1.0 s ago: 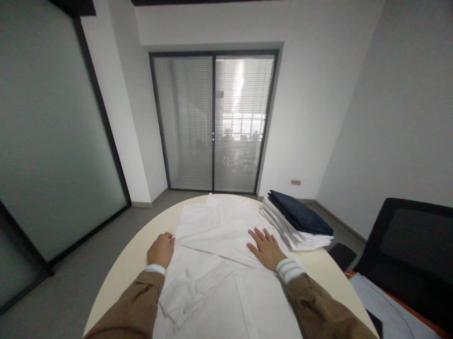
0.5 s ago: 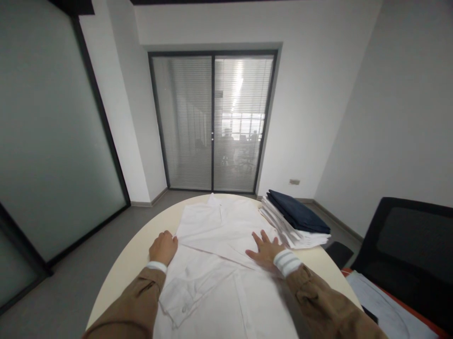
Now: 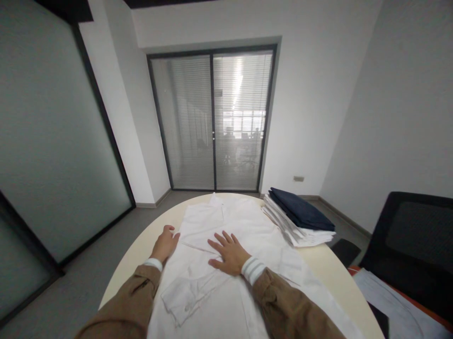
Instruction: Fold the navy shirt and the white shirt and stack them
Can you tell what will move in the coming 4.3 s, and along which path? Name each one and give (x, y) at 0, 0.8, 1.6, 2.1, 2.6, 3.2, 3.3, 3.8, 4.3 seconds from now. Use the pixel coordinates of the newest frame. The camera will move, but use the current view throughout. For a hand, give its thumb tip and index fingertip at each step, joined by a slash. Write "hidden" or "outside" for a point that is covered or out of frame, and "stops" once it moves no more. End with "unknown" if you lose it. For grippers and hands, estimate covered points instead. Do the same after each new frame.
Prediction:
white shirt: (228, 268) hidden (232, 261) (238, 260) (237, 262) (240, 264) (242, 264) stops

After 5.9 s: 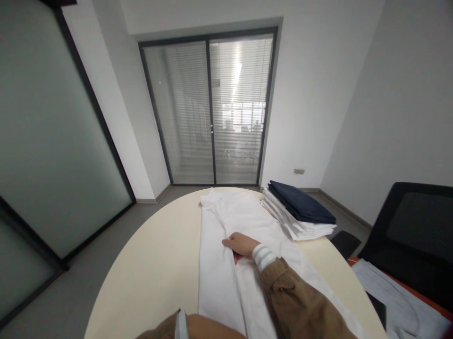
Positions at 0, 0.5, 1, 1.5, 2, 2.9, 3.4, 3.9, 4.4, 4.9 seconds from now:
right hand: (223, 243)/(229, 255) (221, 244)/(229, 255) (220, 237)/(229, 249) (218, 236)/(218, 219) (229, 249)/(219, 239) (226, 252)/(226, 252) (227, 269)/(228, 262) (230, 279)/(228, 268) (237, 304)/(236, 289) (215, 230)/(217, 221)

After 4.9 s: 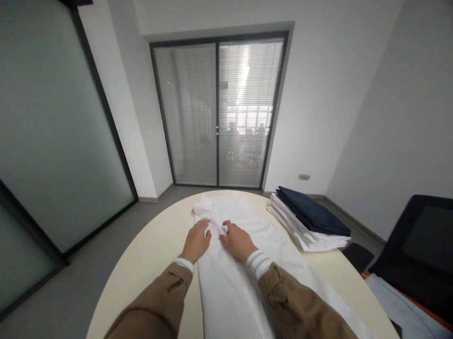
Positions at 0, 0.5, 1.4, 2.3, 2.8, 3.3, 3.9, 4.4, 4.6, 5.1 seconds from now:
left hand: (207, 231)/(211, 222) (192, 209)/(192, 200) (210, 218)/(210, 209) (218, 231)/(217, 222) (232, 253)/(226, 233) (228, 253)/(228, 236) unknown
right hand: (222, 236)/(224, 226) (224, 236)/(220, 230) (225, 234)/(220, 232) (225, 237)/(222, 230) (234, 238)/(232, 230) (275, 232)/(279, 232) (253, 218)/(254, 221) (230, 231)/(228, 229) (229, 245)/(226, 234) (231, 267)/(244, 272)

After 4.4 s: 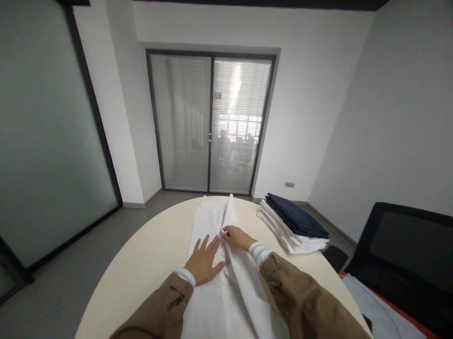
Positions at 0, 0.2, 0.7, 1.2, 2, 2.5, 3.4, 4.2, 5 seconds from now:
white shirt: (226, 270) (227, 271) (226, 274) (225, 275) (221, 277) (220, 275) (223, 274) (218, 257) (218, 251)
left hand: (224, 264)/(221, 241) (224, 265)/(221, 241) (224, 258)/(225, 246) (219, 245)/(219, 237) (221, 255)/(218, 236) (221, 260)/(220, 240) (229, 261)/(225, 243) (223, 262)/(223, 242) (225, 265)/(224, 243)
right hand: (223, 235)/(221, 234) (223, 249)/(219, 238) (226, 270)/(237, 274) outside/(247, 305) outside outside (230, 263)/(223, 249) (238, 206)/(233, 205) (238, 203)/(235, 203)

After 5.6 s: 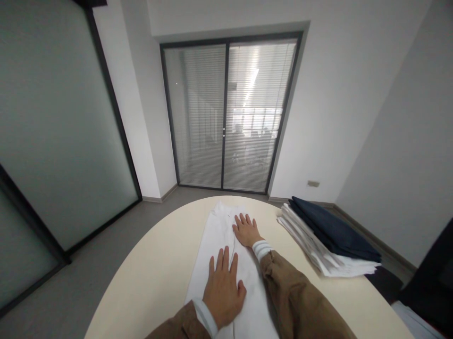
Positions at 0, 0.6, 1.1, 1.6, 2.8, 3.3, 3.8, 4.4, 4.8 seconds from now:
white shirt: (231, 271) (231, 271) (238, 279) (239, 284) (245, 322) (252, 308) (263, 335) (252, 318) (259, 316)
left hand: (240, 283)/(237, 255) (247, 278)/(237, 253) (204, 240)/(203, 238) (215, 241)/(209, 245) (199, 258)/(199, 273) (217, 264)/(215, 260) (223, 327)/(231, 295) (212, 263)/(204, 250) (221, 273)/(211, 254)
right hand: (234, 227)/(236, 217) (245, 238)/(249, 227) (255, 237)/(259, 233) (254, 239)/(259, 238) (299, 327)/(264, 297) (263, 279)/(255, 257) (288, 316)/(282, 317) (268, 266)/(269, 252) (273, 253)/(268, 242)

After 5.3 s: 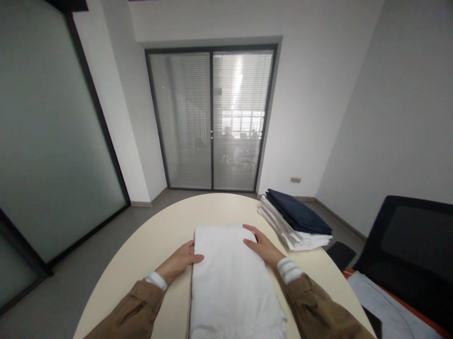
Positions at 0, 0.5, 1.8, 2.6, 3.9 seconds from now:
white shirt: (231, 278) (229, 278) (230, 271) (229, 265) (228, 262)
left hand: (206, 259)/(209, 246) (205, 231)/(196, 221) (209, 273)/(214, 260) (209, 291)/(214, 257) (208, 274)/(214, 253)
right hand: (245, 240)/(243, 227) (244, 242)/(242, 228) (252, 266)/(242, 248) (249, 267)/(242, 258) (259, 277)/(241, 246)

